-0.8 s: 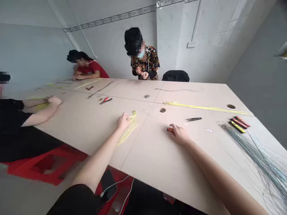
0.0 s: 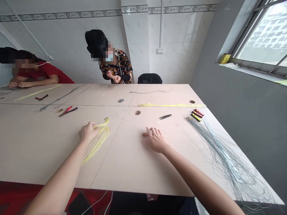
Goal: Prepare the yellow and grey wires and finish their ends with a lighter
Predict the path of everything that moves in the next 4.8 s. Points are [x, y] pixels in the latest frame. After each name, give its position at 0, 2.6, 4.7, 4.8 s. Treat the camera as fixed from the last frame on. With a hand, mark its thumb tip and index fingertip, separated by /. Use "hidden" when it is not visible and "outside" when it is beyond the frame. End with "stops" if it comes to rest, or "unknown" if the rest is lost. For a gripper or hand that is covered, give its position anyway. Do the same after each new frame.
left hand: [98, 126]/[95, 124] [136, 162]/[138, 158] stops
right hand: [146, 140]/[147, 129] [201, 128]/[202, 129] [204, 127]/[205, 130] [205, 127]/[206, 131]

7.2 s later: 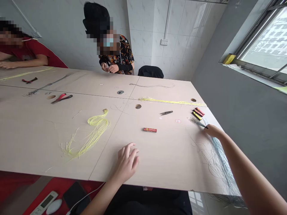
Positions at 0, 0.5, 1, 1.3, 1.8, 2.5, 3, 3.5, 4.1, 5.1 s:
grey wire bundle: [218, 149] [216, 148] [208, 145] [201, 143] [197, 142] [183, 124] [178, 129] [170, 133] [157, 96] [173, 97]
left hand: [136, 156]/[138, 154] [136, 157]/[139, 154] [165, 137]/[167, 127] [190, 126]/[188, 123] [185, 122]/[184, 125] [156, 112]/[154, 116] [140, 116]/[136, 120] [123, 120]/[119, 125] [120, 92]/[113, 91] unknown

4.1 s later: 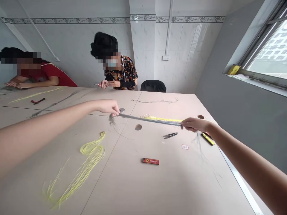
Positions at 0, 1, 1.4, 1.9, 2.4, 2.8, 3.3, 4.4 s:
grey wire bundle: [159, 121] [178, 112] stops
long yellow wire bundle: [173, 120] [173, 120] [178, 120] [179, 120] [179, 120] [179, 120] [179, 120] [178, 135]
right hand: [180, 125]/[184, 130] [196, 110]/[196, 110] [170, 121]/[169, 121] [167, 121]/[167, 120] [167, 121]/[167, 120] [170, 121]/[167, 124] [170, 120]/[166, 120] [170, 134]/[173, 139]

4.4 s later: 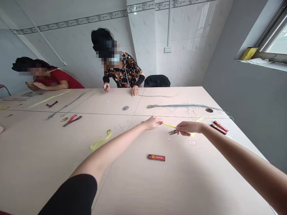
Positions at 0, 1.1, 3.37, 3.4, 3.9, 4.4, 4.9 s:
long yellow wire bundle: [184, 130] [174, 120] [188, 161] [188, 161] [188, 154] stops
left hand: [158, 122]/[159, 126] [154, 100]/[154, 101] [168, 135]/[168, 138] [168, 134]/[169, 137] [169, 129]/[171, 132] [169, 127]/[172, 128] [169, 129]/[171, 128]
right hand: [176, 130]/[179, 135] [165, 110]/[164, 115] [212, 180]/[206, 169] [204, 171]/[200, 164] [158, 118]/[164, 123] unknown

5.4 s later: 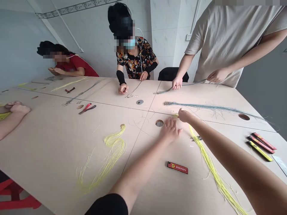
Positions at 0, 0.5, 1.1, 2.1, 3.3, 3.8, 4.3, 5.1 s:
long yellow wire bundle: [210, 164] [208, 161] [207, 158] [205, 156] [204, 154] [209, 155] [210, 153] [224, 156]
left hand: [181, 129]/[175, 121] [181, 131]/[176, 121] [181, 130]/[177, 121] [178, 122]/[178, 121] [183, 116]/[182, 118] [183, 118]/[182, 122] [183, 118]/[182, 122] [182, 113]/[180, 119]
right hand: [179, 117]/[179, 112] [177, 109]/[178, 105] [180, 108]/[180, 107] [182, 107]/[181, 107] [194, 106]/[191, 107] [220, 111]/[217, 110] [228, 106]/[225, 105] outside/[281, 96]

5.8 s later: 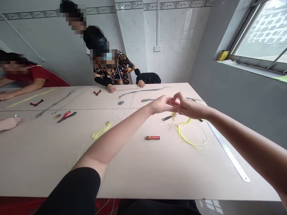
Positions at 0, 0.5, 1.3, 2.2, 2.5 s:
long yellow wire bundle: [180, 131] [181, 136] [177, 135] [175, 134] [174, 134]
left hand: [181, 113]/[183, 109] [178, 118]/[178, 114] [166, 125]/[167, 123] [163, 127]/[165, 122] [161, 125]/[165, 123]
right hand: [176, 109]/[175, 104] [169, 110]/[172, 108] [159, 128]/[162, 116] [159, 136]/[155, 115] [159, 134]/[155, 113]

